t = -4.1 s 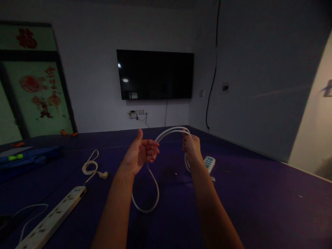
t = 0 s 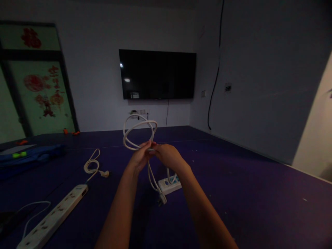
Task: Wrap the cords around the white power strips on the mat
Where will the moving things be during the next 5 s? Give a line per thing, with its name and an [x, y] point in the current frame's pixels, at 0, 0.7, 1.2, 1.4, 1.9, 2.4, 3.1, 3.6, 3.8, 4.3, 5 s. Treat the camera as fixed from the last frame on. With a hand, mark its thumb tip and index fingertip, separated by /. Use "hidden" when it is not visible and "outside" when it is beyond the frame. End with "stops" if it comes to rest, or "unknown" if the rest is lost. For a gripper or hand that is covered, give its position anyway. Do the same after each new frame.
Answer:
left hand: [152, 142]/[154, 144] [156, 141]/[159, 146] [156, 143]/[154, 148] [151, 145]/[148, 154] [150, 141]/[154, 157] [163, 150]/[161, 153] [150, 140]/[161, 147] [155, 148]/[161, 150] [157, 151]/[163, 152] [158, 151]/[164, 152] [148, 141]/[155, 144]
right hand: [152, 153]/[150, 153] [161, 164]/[160, 158] [159, 160]/[155, 163] [156, 163]/[150, 162] [156, 143]/[155, 155] [163, 141]/[163, 152] [158, 153]/[169, 161] [161, 154]/[159, 139] [162, 159]/[160, 138] [163, 153]/[162, 138] [167, 146]/[163, 143]

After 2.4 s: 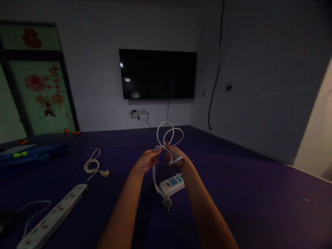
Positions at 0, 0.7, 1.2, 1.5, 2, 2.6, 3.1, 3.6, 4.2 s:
left hand: [163, 150]/[161, 153] [150, 140]/[161, 147] [154, 148]/[161, 150] [157, 150]/[163, 151] [158, 151]/[164, 152] [148, 141]/[155, 144] [150, 142]/[151, 152] [154, 146]/[158, 145] [156, 148]/[160, 145]
right hand: [163, 141]/[163, 152] [158, 153]/[169, 160] [161, 154]/[159, 138] [162, 158]/[160, 137] [163, 153]/[162, 137] [166, 145]/[163, 143] [166, 156]/[160, 152] [164, 165]/[160, 163] [169, 172]/[165, 169]

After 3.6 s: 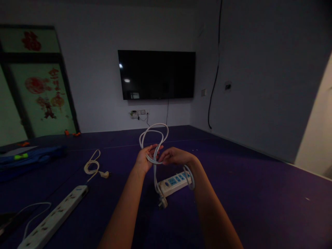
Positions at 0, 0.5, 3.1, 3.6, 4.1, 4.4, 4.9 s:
left hand: [153, 147]/[157, 145] [155, 148]/[159, 146] [156, 153]/[158, 147] unknown
right hand: [163, 166]/[159, 163] [168, 172]/[165, 169] [163, 139]/[162, 140] [156, 145]/[155, 145] [164, 134]/[163, 133] [163, 135]/[161, 133] [155, 141]/[149, 142]

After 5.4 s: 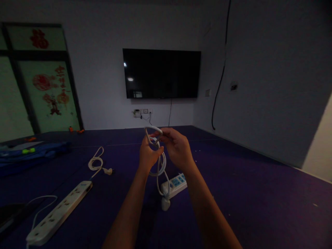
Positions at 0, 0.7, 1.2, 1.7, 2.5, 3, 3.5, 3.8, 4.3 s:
white power strip with blue sockets and cord: [176, 185] [176, 186] [178, 186] [176, 187] [174, 184] [176, 184] [177, 184] [184, 181] [182, 182]
right hand: [160, 137]/[153, 135] [161, 136]/[153, 136] [168, 135]/[158, 135] [169, 138]/[159, 136] [178, 134]/[171, 128] [171, 132]/[171, 129] [150, 154]/[150, 149] [139, 152]/[137, 141] [148, 152]/[143, 148]

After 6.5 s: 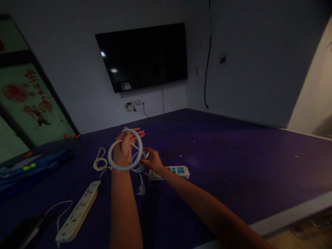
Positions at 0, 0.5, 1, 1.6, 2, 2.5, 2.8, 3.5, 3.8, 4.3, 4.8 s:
white power strip with blue sockets and cord: [171, 172] [170, 173] [171, 173] [178, 157] [192, 160] [189, 171] [190, 170] [194, 167] [190, 167] [177, 156] [178, 149]
left hand: [129, 126]/[139, 130] [112, 129]/[123, 131] [94, 137]/[104, 135] [84, 147]/[87, 149] [94, 141]/[99, 143] [123, 126]/[137, 126] [151, 131]/[129, 122] [142, 135]/[126, 121] [139, 135]/[128, 123] [146, 135]/[143, 133] [162, 152]/[154, 139]
right hand: [137, 160]/[140, 150] [135, 165]/[145, 138] unknown

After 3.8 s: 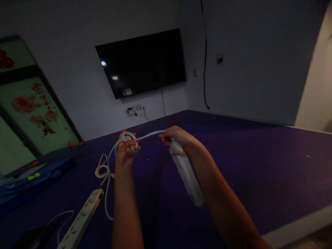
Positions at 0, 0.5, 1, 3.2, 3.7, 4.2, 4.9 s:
white power strip with blue sockets and cord: [187, 174] [168, 163] [170, 156] [108, 209] [106, 210] stops
left hand: [136, 141]/[126, 129] [143, 141]/[141, 138] [161, 158]/[154, 144] [124, 186]/[119, 184] [125, 188]/[114, 190] [125, 185]/[105, 181] [172, 165]/[159, 152]
right hand: [157, 136]/[164, 141] [165, 121]/[169, 128] [179, 113]/[180, 123] [153, 141]/[149, 150] [169, 127]/[163, 133] [191, 150]/[189, 157] [184, 154]/[176, 150]

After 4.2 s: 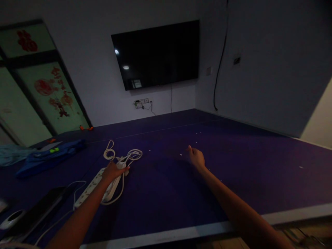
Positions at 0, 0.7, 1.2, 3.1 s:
left hand: [128, 167]/[112, 162] [170, 156]/[160, 144] [168, 161]/[164, 151] [153, 152]/[174, 153]
right hand: [190, 147]/[187, 152] [183, 149]/[176, 145] [174, 162]/[169, 149] [179, 158]/[160, 152]

